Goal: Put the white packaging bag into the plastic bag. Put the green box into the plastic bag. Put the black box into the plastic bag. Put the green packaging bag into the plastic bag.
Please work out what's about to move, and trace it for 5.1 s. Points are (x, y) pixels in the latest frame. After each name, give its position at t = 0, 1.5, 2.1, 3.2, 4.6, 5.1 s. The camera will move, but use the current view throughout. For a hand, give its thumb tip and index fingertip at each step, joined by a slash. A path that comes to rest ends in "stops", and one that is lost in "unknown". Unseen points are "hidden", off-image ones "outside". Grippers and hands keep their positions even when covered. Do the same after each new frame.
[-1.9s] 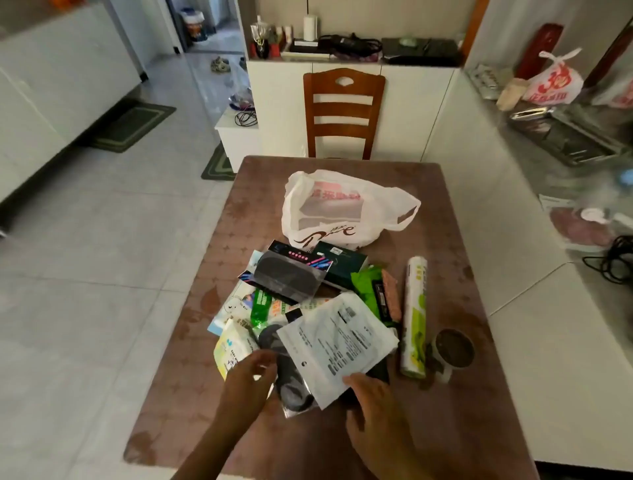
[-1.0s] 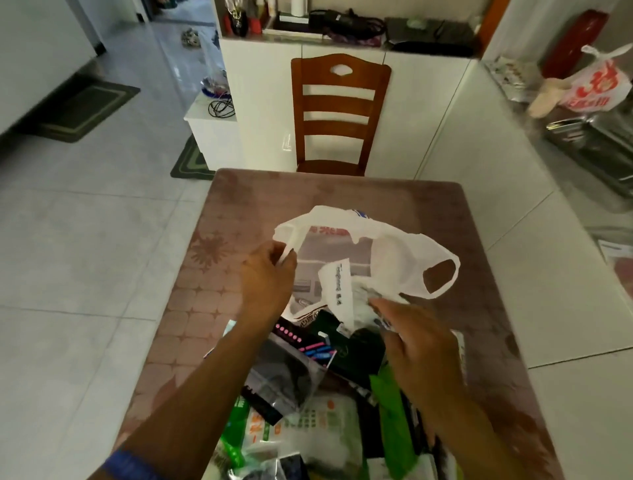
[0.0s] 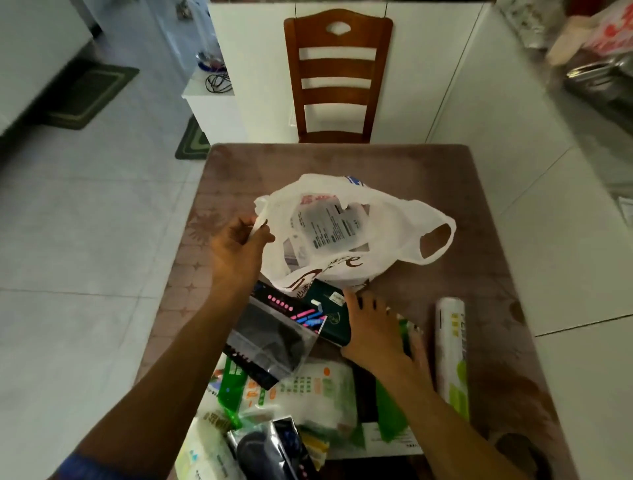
white Dove plastic bag: (341, 231) (338, 232) (342, 237) (347, 244) (339, 253) (336, 256)
dark green box: (331, 310) (318, 246) (318, 246) hidden hidden hidden
black eye mask package: (274, 332) (297, 207) (297, 215) stops
green wipes pack: (393, 401) (393, 401) (393, 401) (304, 233) (270, 289) (270, 289)
white and green disposable gloves pack: (292, 394) (292, 394) (292, 394) (292, 394) (292, 394) (288, 377)
left hand: (266, 224)/(266, 219) (247, 197)/(255, 194) (233, 180)/(245, 185) (244, 193)/(257, 193) (237, 217)/(249, 214) (237, 221)/(249, 220)
right hand: (337, 346)/(349, 285) (327, 231)/(335, 200) (393, 284)/(393, 288) (316, 251)/(300, 213) (278, 333)/(285, 303) (297, 400)/(292, 388)

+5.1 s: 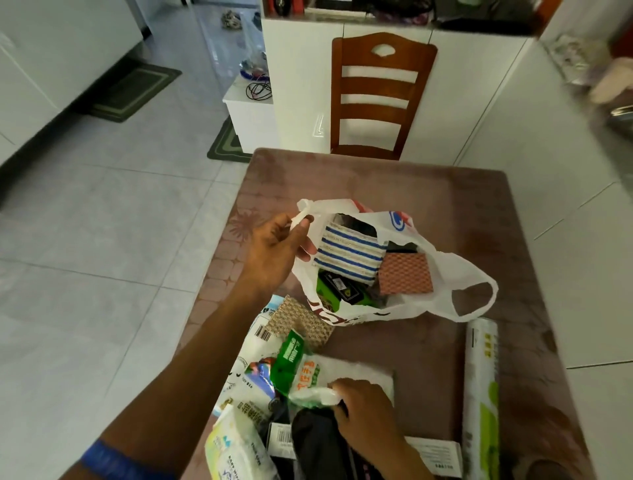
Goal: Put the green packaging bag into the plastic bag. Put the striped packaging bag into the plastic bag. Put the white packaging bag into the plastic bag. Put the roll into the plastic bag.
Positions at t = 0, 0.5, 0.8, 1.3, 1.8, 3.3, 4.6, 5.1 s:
white Dove plastic bag: (381, 265) (382, 268) (387, 267) (389, 259) (382, 271) (370, 273) (382, 285) (385, 277)
white and green disposable gloves pack: (326, 376) (330, 384) (333, 385) (347, 233) (379, 258) stops
white and green roll: (482, 398) (482, 398) (482, 398) (482, 398) (491, 412) (386, 300) stops
yellow striped sponge: hidden (353, 419) (353, 419) (353, 419) (353, 419) (353, 419) (295, 352) (335, 386)
brown woven sponge: (300, 323) (300, 323) (300, 323) (300, 323) (300, 323) (300, 323) (287, 316) (347, 358)
left hand: (302, 221)/(311, 221) (304, 223)/(314, 222) (308, 217)/(318, 217) (303, 192)/(316, 197) (312, 229)/(312, 231) (296, 206)/(310, 207) (284, 250)/(299, 229) (292, 257)/(283, 225)
right hand: (332, 401)/(326, 388) (343, 433)/(332, 395) (366, 395)/(353, 387) (379, 267)/(381, 239) (463, 374)/(498, 362) (452, 318)/(452, 320) (296, 346)/(301, 330) (346, 379)/(364, 352)

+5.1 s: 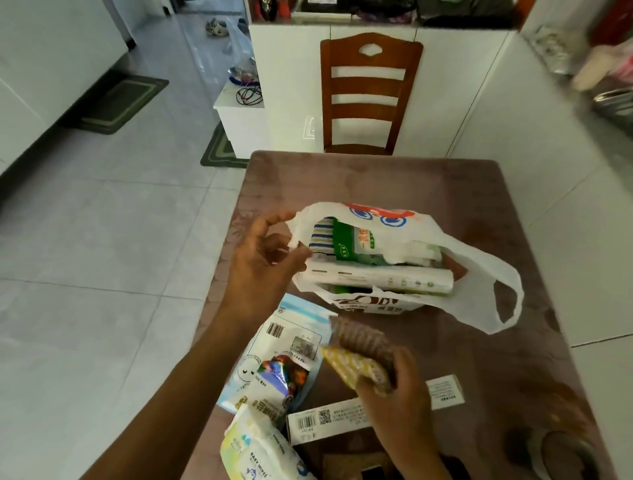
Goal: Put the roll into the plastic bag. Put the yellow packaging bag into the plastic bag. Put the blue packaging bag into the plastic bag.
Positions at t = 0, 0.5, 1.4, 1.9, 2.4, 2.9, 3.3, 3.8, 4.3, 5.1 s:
white Dove plastic bag: (396, 262) (390, 270) (398, 260) (403, 260) (403, 257) (392, 262) (385, 261) (381, 253) (406, 260) (391, 256)
yellow striped sponge: (356, 368) (364, 274) (364, 274) (364, 274) (364, 274) (364, 274) (364, 274) (364, 274) (364, 274) hidden
brown woven sponge: (363, 343) (325, 267) stops
white salt packet with food picture: (277, 384) (277, 384) (378, 340) (370, 239) (371, 245) (371, 245) (371, 245) (371, 245) hidden hidden
light blue packet: (277, 351) (277, 351) (277, 351) (277, 351) (277, 351) (275, 363) (287, 338) (446, 326) (410, 255) (418, 257)
long white box: (371, 411) (371, 411) (371, 411) (371, 411) (371, 411) (371, 411) (371, 411) (371, 411) (371, 411) (502, 310)
left hand: (304, 249)/(294, 218) (292, 249)/(307, 239) (299, 253)/(312, 223) (309, 249)/(321, 212) (310, 255)/(322, 219) (290, 267)/(312, 242) (290, 254)/(307, 234) (298, 240)/(316, 211) (308, 260)/(327, 222) (301, 236)/(318, 209)
right hand: (363, 364)/(379, 337) (360, 346)/(356, 321) (383, 348)/(394, 337) (383, 237)/(386, 234) (387, 309)/(384, 296) (291, 356)/(313, 350) (299, 338)/(310, 326) (427, 343)/(438, 329) (377, 286)/(382, 253) (403, 305)/(408, 274)

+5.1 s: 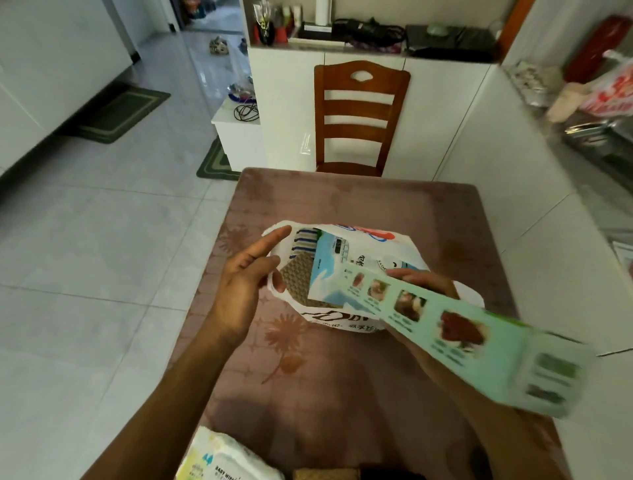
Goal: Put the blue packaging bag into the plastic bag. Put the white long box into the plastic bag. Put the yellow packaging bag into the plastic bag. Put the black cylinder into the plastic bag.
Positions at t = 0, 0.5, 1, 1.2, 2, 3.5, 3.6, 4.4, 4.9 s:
white Dove plastic bag: (356, 277) (367, 277) (366, 288) (368, 284) (381, 288) (379, 366) (372, 371) (386, 364) (386, 379)
long white box: (450, 332) (367, 249) (328, 353) stops
yellow and white baby wipes pack: (226, 459) (226, 459) (216, 477) (258, 425) (351, 392) stops
black cylindrical roll: (391, 474) (391, 474) (391, 474) (391, 474) hidden outside outside (320, 319) (320, 319)
left hand: (273, 256)/(290, 231) (279, 257)/(295, 238) (271, 277)/(292, 268) (267, 261)/(292, 253) (278, 253)/(302, 243) (282, 387)/(285, 346) (281, 382)/(288, 337) (273, 310)/(288, 272) (267, 337)/(284, 293)
right hand: (367, 324)/(372, 294) (368, 274)/(381, 241) outside/(251, 446) (245, 455)/(256, 426) (449, 318)/(469, 319) outside/(375, 467) outside/(385, 457) (350, 342)/(355, 310) outside

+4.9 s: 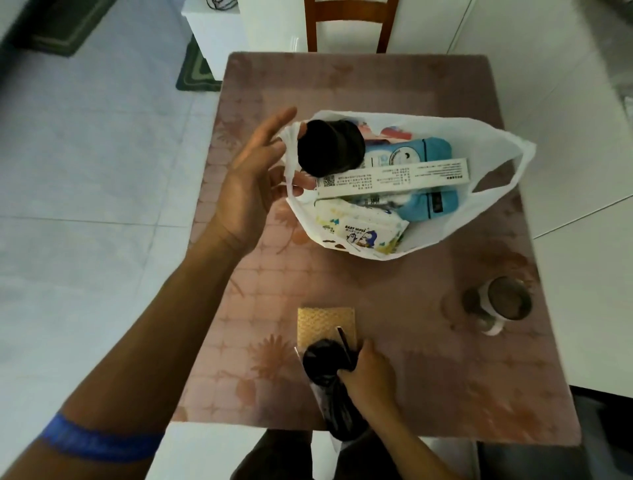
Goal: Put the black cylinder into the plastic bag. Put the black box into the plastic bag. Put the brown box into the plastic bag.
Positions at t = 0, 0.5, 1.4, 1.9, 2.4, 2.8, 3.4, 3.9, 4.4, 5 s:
white Dove plastic bag: (396, 184) (391, 184) (400, 174) (394, 185) (388, 176) (406, 198) (396, 197) (396, 201) (395, 203) (374, 187)
black eye mask package: (333, 384) (331, 367) (393, 174) (423, 169) stops
tan woven sponge: (326, 326) (311, 311) (385, 144) (436, 114) (436, 114) (436, 114) (436, 114) (436, 114) (436, 114) hidden
gray translucent mug: (500, 302) (500, 302) (500, 302) (500, 302) (500, 302) (501, 298) (460, 208) (490, 187) (590, 32) (590, 32)
left hand: (282, 148)/(294, 114) (274, 155)/(289, 125) (290, 118)/(304, 84) (301, 183)/(290, 154) (300, 73)/(308, 93) (320, 99)/(340, 107) (300, 102)/(324, 118) (293, 107)/(318, 122) (302, 134)/(316, 175) (278, 71)/(282, 97)
right hand: (335, 370)/(350, 354) (321, 344)/(327, 337) (412, 172)/(400, 147) (502, 157)/(492, 170) (523, 80)/(514, 95) (493, 287)/(505, 269) (446, 220)/(476, 187) (470, 183)/(486, 146) (505, 158)/(503, 187) (496, 69)/(490, 76)

